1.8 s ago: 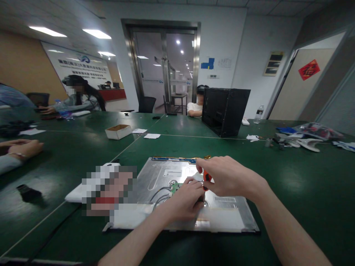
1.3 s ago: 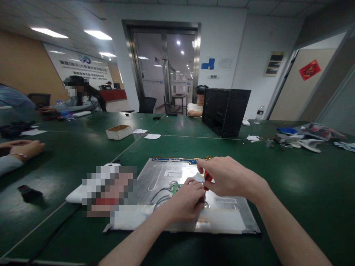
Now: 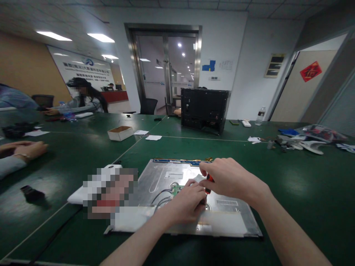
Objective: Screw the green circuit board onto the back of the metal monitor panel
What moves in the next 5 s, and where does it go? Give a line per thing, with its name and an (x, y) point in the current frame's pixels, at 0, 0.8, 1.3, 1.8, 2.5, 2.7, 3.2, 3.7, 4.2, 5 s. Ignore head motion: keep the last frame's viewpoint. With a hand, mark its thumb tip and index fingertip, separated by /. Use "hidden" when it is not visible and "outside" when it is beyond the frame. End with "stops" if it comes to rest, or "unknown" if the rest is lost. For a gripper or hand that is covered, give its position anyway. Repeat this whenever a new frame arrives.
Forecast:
right hand: (203, 180)/(206, 177) (207, 187)/(201, 179) (206, 186)/(202, 178) (207, 186)/(202, 177) (202, 182)/(207, 179) (206, 183)/(204, 178) (201, 180)/(207, 179) (202, 180)/(206, 178) (203, 180)/(206, 177) (207, 183)/(204, 178)

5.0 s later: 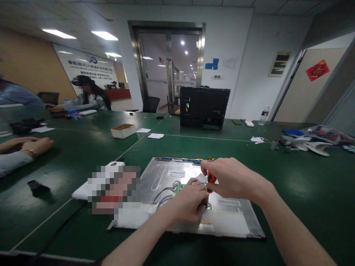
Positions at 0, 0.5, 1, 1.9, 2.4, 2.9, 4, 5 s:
orange and black screwdriver: (211, 183) (211, 183) (212, 183) (211, 184) (211, 183) (211, 183) (220, 180) (215, 183)
right hand: (210, 182)/(206, 177) (207, 181)/(209, 180) (205, 178)/(210, 176) (207, 185)/(209, 179) (208, 183)/(210, 178) (203, 180)/(209, 176) (217, 167)/(218, 171) (210, 178)/(212, 170)

